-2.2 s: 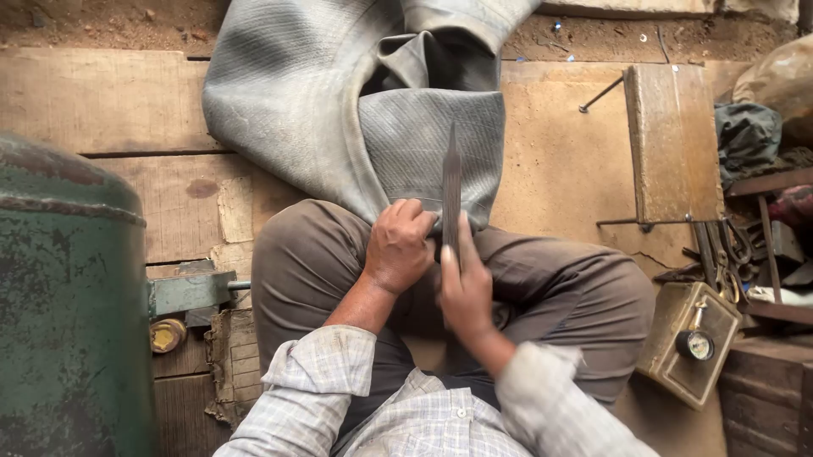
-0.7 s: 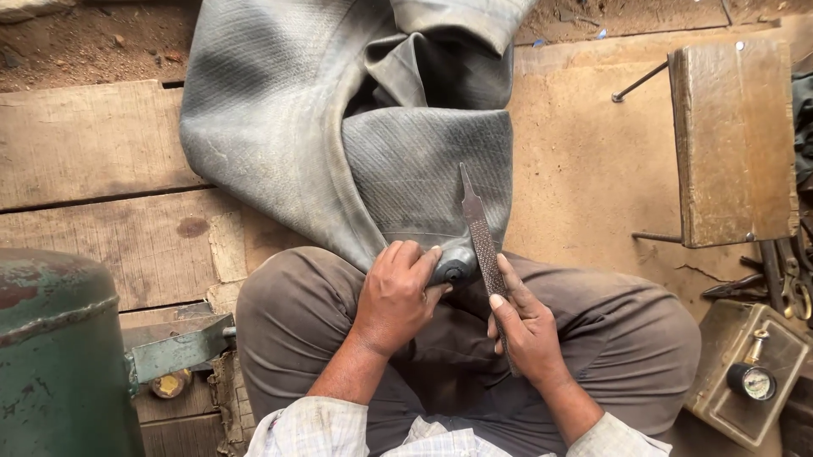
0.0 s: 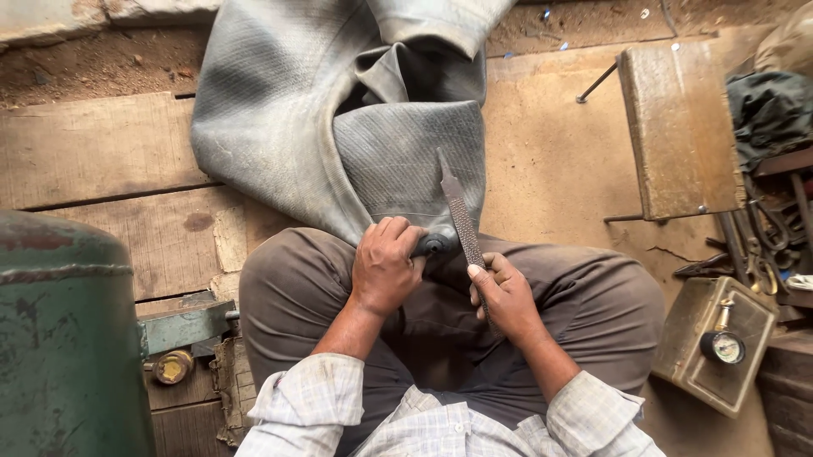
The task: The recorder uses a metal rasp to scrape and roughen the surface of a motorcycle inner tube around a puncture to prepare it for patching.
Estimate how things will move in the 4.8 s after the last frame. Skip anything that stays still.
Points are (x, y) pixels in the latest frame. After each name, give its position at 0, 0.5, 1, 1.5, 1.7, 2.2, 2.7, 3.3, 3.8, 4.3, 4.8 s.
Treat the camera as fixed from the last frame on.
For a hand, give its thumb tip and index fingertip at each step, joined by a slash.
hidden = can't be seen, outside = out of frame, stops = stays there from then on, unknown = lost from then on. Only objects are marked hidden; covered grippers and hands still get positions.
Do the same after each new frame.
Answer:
metal rasp: (467, 239) (419, 203) (435, 223) (461, 268) (413, 200) (472, 256) (463, 240) (459, 251) (435, 229) (439, 214) (444, 237)
grey rubber inner tube: (346, 114) (334, 117) (332, 120) (328, 121) (330, 122) (336, 123) (341, 118) (342, 121) (333, 117) stops
left hand: (424, 247)/(423, 235) (402, 247)/(406, 233) (401, 249)/(406, 238) (403, 250)/(405, 238) (399, 248)/(402, 237) (412, 254)/(411, 233) (419, 266)/(421, 219) (416, 246)/(417, 241) (410, 249)/(415, 243) stops
right hand: (472, 270)/(470, 266) (434, 245)/(436, 205) (447, 263)/(450, 223) (474, 307)/(476, 269) (430, 247)/(433, 208) (481, 296)/(488, 256) (474, 276)/(468, 270) (460, 284)/(466, 248) (435, 271)/(448, 226) (439, 247)/(452, 202) (442, 263)/(457, 217)

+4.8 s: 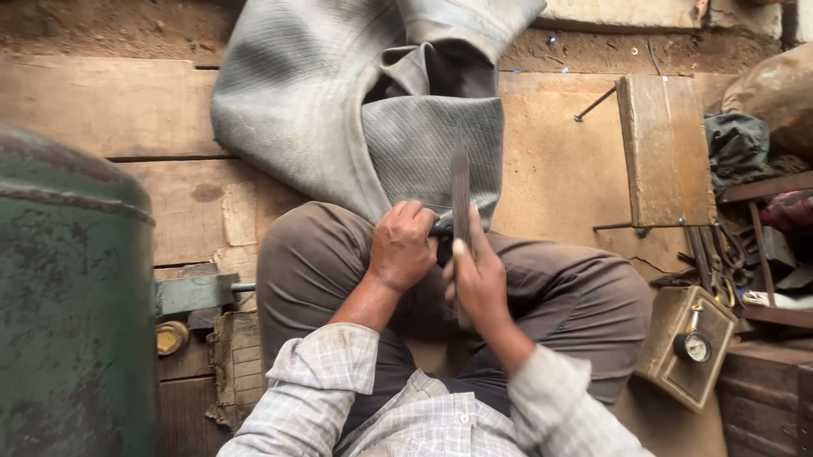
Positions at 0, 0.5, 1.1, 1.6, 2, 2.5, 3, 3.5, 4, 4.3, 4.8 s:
metal rasp: (461, 222) (469, 242) (470, 233) (480, 265) (466, 239) (487, 214) (482, 222) stops
grey rubber inner tube: (370, 102) (368, 104) (369, 101) (369, 103) (371, 102) (379, 100) (389, 91) (381, 95) stops
left hand: (430, 234)/(431, 224) (429, 236)/(430, 225) (434, 233)/(431, 227) (438, 237)/(434, 229) (439, 243)/(439, 229) (439, 255)/(444, 216) (448, 233)/(445, 213) (443, 224)/(441, 206) (443, 219)/(440, 202) (447, 223)/(440, 202) (453, 249)/(445, 205)
right hand: (457, 246)/(474, 205) (464, 269)/(480, 230) (472, 267)/(479, 227) (488, 298)/(492, 257) (475, 272)/(480, 229) (488, 250)/(498, 210) (487, 257)/(493, 220) (486, 254)/(489, 221) (486, 256)/(489, 224) (485, 252)/(489, 221) (482, 248)/(487, 215)

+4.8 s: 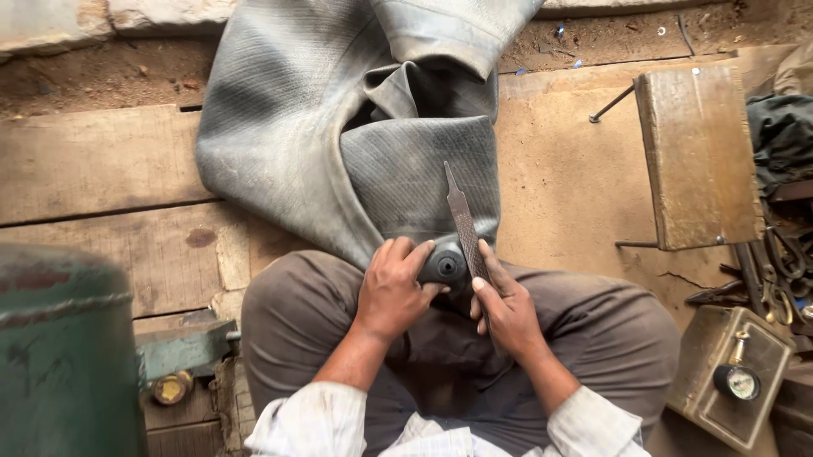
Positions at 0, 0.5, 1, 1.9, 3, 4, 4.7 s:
metal rasp: (471, 250) (478, 255) (442, 231) (450, 288) (445, 283) (452, 283) (442, 267)
left hand: (443, 290)/(430, 244) (440, 282)/(425, 267) (421, 268)/(413, 270) (417, 272)/(414, 273) stops
right hand: (477, 284)/(482, 244) (478, 292)/(489, 250) (439, 271)/(446, 229) (453, 332)/(463, 283) (449, 320)/(457, 272) (457, 328)/(471, 281) (448, 321)/(455, 273)

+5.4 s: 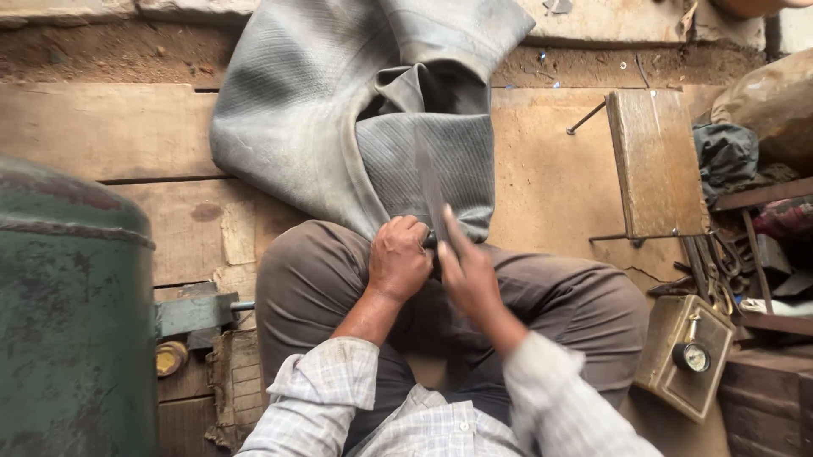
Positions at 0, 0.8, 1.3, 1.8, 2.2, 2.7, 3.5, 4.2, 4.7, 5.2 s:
metal rasp: (436, 206) (448, 205) (444, 220) (462, 257) (453, 266) (446, 231) (459, 279) (472, 269) (462, 262) (443, 221)
left hand: (424, 246)/(421, 244) (421, 249)/(420, 246) (420, 248)/(419, 245) (420, 249)/(420, 245) (420, 249)/(420, 246) (422, 249)/(418, 249) (428, 251)/(421, 249) (443, 246)/(430, 238) (433, 251)/(424, 248) (435, 251)/(429, 246)
right hand: (442, 250)/(449, 208) (455, 248)/(461, 209) (451, 263)/(455, 225) (470, 307)/(475, 266) (460, 321)/(467, 280) (450, 278)/(460, 238) (475, 338)/(477, 297) (490, 316)/(492, 275) (480, 317)/(484, 275) (461, 273)/(463, 235)

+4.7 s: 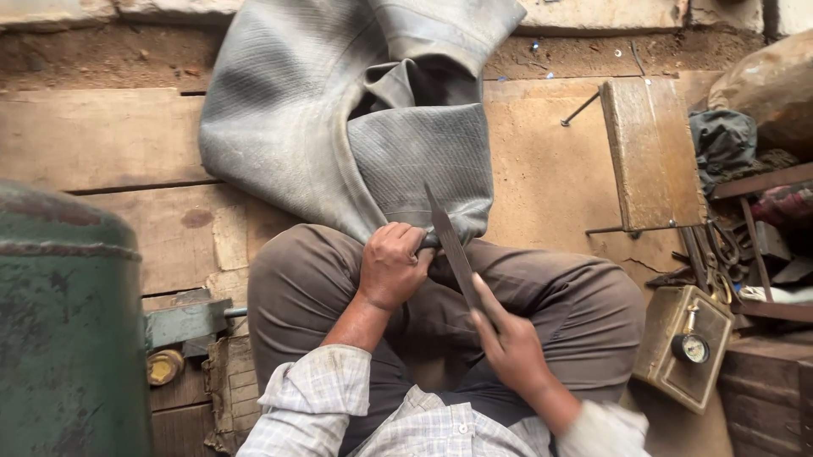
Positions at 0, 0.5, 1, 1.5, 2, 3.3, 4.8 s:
metal rasp: (459, 260) (438, 219) (422, 192) (436, 207) (482, 267) (468, 188) (447, 194)
left hand: (429, 250)/(419, 247) (431, 250)/(425, 245) (432, 249)/(425, 243) (433, 253)/(422, 251) (438, 246)/(426, 234) (448, 258)/(434, 211) (431, 244)/(429, 233)
right hand: (477, 316)/(480, 273) (457, 271)/(459, 234) (445, 245)/(447, 208) (458, 262)/(460, 225) (503, 320)/(505, 284) (483, 233)/(483, 208) (457, 240)/(465, 201)

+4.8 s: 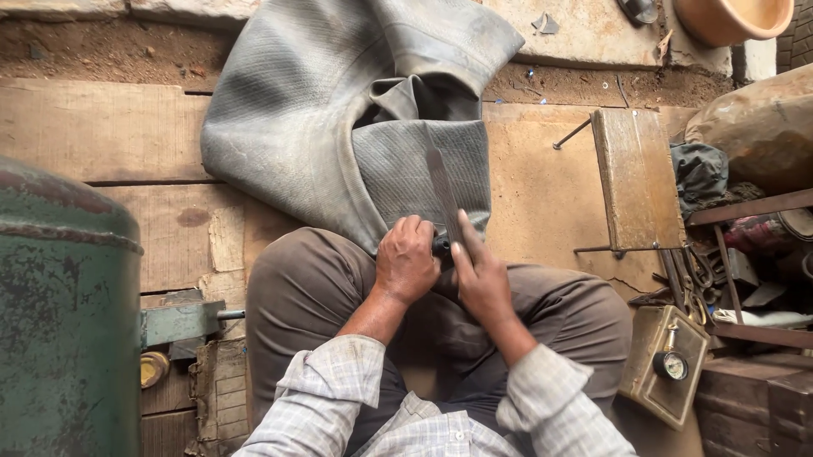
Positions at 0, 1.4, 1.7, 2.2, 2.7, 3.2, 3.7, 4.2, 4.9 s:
metal rasp: (447, 203) (463, 266) (452, 218) (476, 257) (468, 269) (482, 245) (472, 247) (459, 202) (463, 228)
left hand: (430, 252)/(428, 240) (427, 252)/(427, 238) (422, 248)/(428, 235) (426, 248)/(428, 234) (433, 255)/(432, 233) (454, 251)/(432, 226) (457, 248)/(431, 231) (448, 250)/(435, 236) (447, 252)/(431, 242)
right hand: (456, 248)/(464, 210) (476, 312)/(483, 275) (462, 268)/(469, 232) (487, 307)/(492, 271) (482, 312)/(485, 277) (488, 288)/(482, 276) (482, 287)/(476, 282) (464, 239)/(470, 204) (466, 277)/(474, 242)

